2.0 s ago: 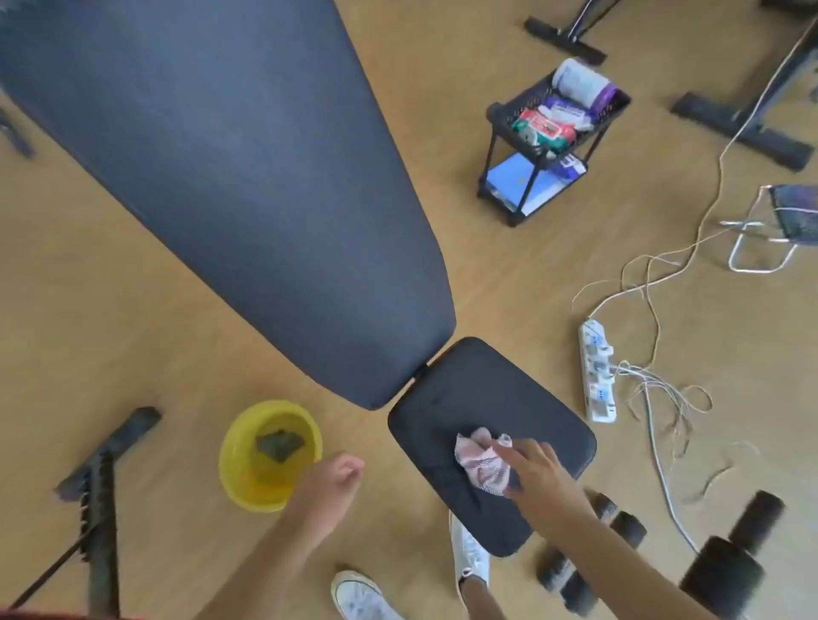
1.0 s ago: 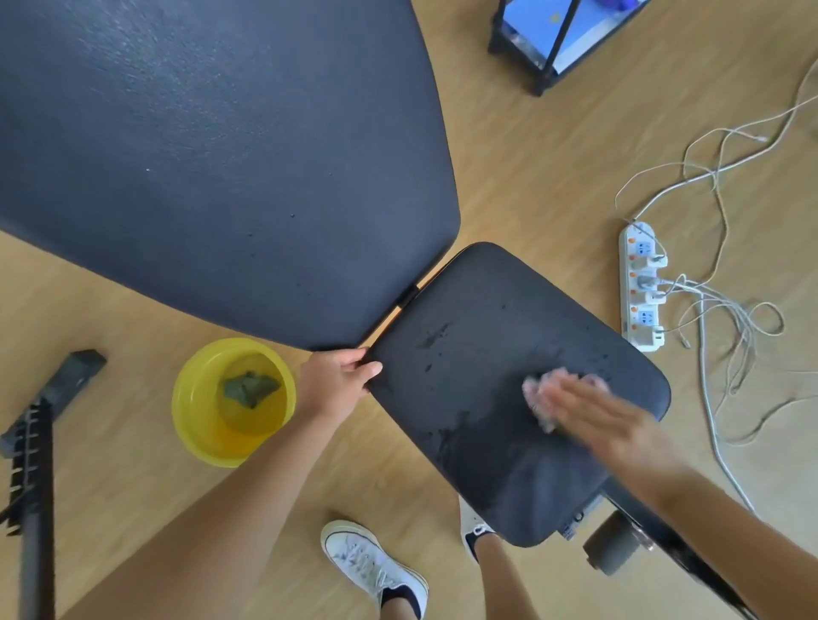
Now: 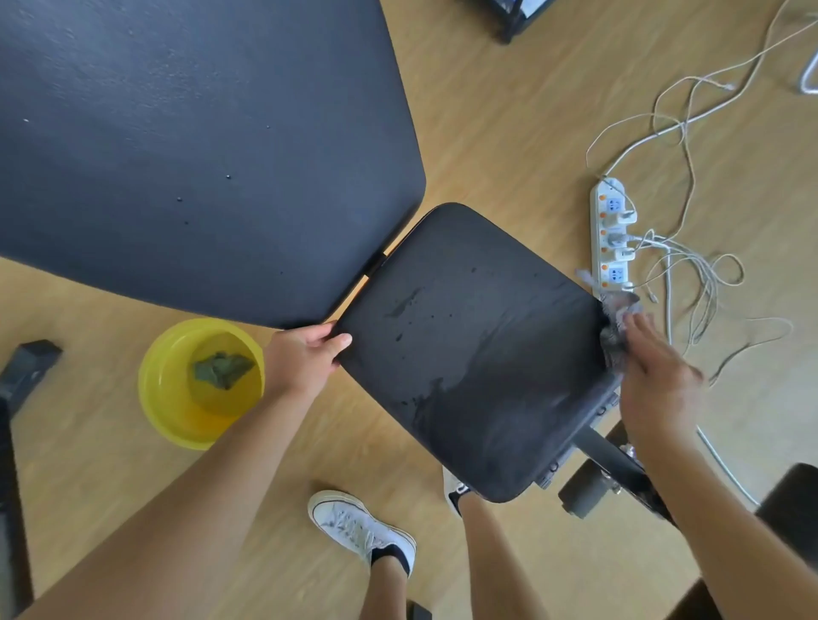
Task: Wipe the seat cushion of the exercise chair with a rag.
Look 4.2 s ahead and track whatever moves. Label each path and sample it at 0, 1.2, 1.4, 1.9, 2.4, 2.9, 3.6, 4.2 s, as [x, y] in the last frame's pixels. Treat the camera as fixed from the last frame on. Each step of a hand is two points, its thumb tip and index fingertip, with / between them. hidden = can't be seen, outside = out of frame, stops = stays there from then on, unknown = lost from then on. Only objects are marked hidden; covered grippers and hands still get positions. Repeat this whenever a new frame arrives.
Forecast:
pinkish-grey rag: [617, 322] [375, 360] [444, 363] [401, 319] [455, 280] [450, 259] [451, 203] [473, 215]
left hand: [346, 337]/[328, 325] [349, 335]/[331, 323] [351, 334]/[332, 326] [345, 346]/[337, 328] [324, 364]/[335, 325] [302, 362]/[332, 333] [357, 343]/[335, 328] [361, 341]/[337, 330]
right hand: [634, 346]/[626, 314] [410, 357]/[378, 346] [493, 352]/[451, 342] [449, 301]/[411, 295] [507, 299]/[460, 273] [496, 287]/[461, 254] [475, 212]/[448, 198] [500, 221]/[475, 231]

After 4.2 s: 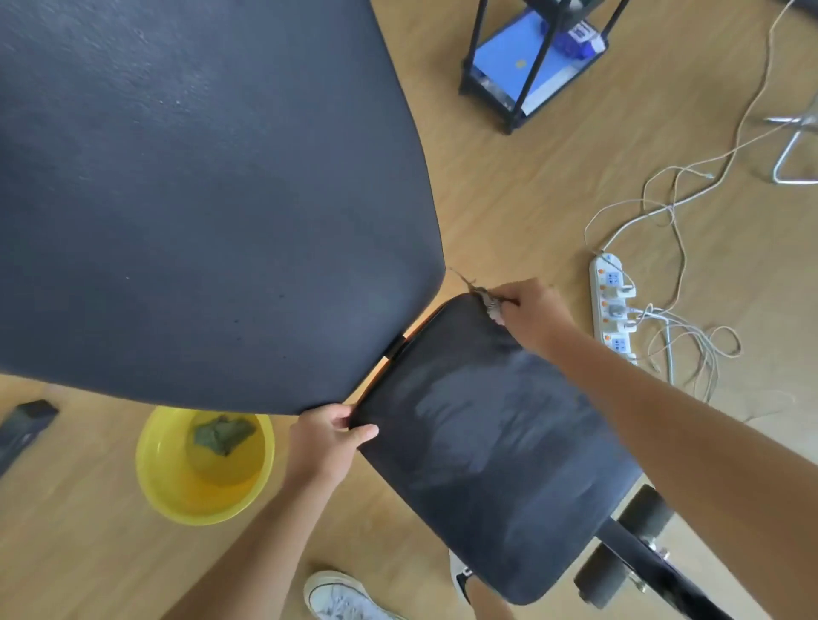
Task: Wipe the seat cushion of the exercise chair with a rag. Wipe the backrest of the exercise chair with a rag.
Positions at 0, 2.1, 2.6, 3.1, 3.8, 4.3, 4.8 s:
pinkish-grey rag: [491, 304] [411, 489] [434, 521] [488, 593] outside outside outside
left hand: [381, 426]/[355, 411] [380, 424]/[350, 409] [374, 428]/[349, 412] [338, 474]/[329, 450] outside outside outside
right hand: [516, 312]/[492, 319] outside unknown

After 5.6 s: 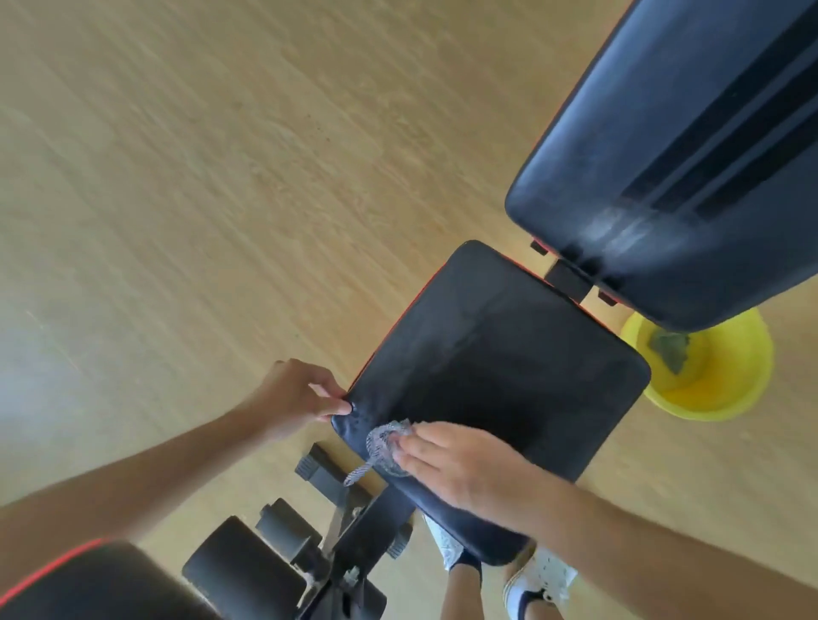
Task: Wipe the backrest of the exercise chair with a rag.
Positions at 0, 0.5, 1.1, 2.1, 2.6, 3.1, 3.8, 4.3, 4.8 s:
pinkish-grey rag: [389, 447] [383, 352] [369, 328] [487, 498] [509, 469] [378, 438] [377, 328] [426, 260] [582, 316]
left hand: [348, 409]/[341, 408] [343, 407]/[342, 405] [321, 423]/[330, 407] [354, 408]/[347, 404] stops
right hand: [430, 444]/[405, 432] [424, 359]/[401, 347] [383, 358]/[374, 359] [515, 525]/[492, 500] [536, 496]/[512, 478] [407, 481]/[384, 449] [407, 313]/[397, 317] [456, 259]/[433, 261] [611, 364]/[597, 348]

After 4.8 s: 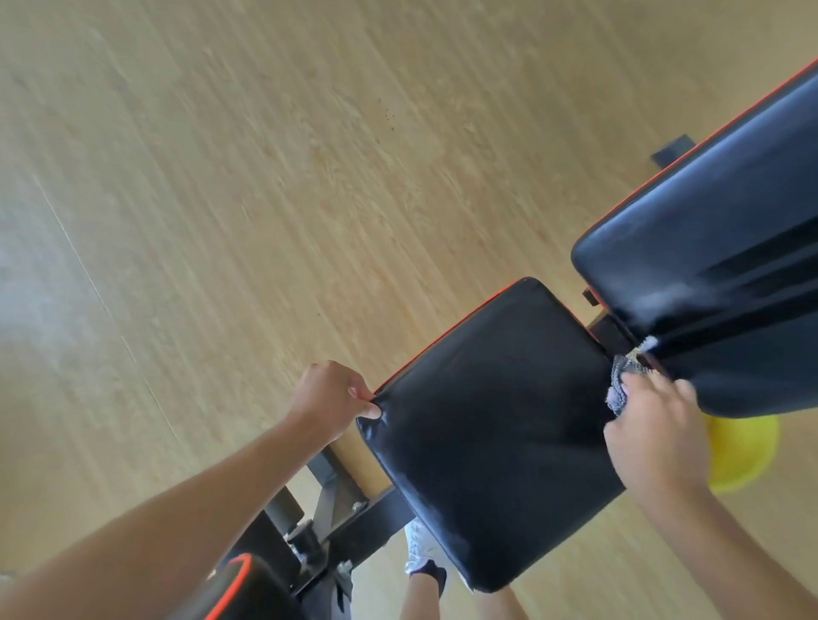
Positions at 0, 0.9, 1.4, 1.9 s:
pinkish-grey rag: [625, 380] [604, 511] [590, 518] [413, 513]
right hand: [643, 433]/[632, 414] [608, 501]/[595, 530] [598, 510]/[584, 545] [398, 496]/[401, 518]

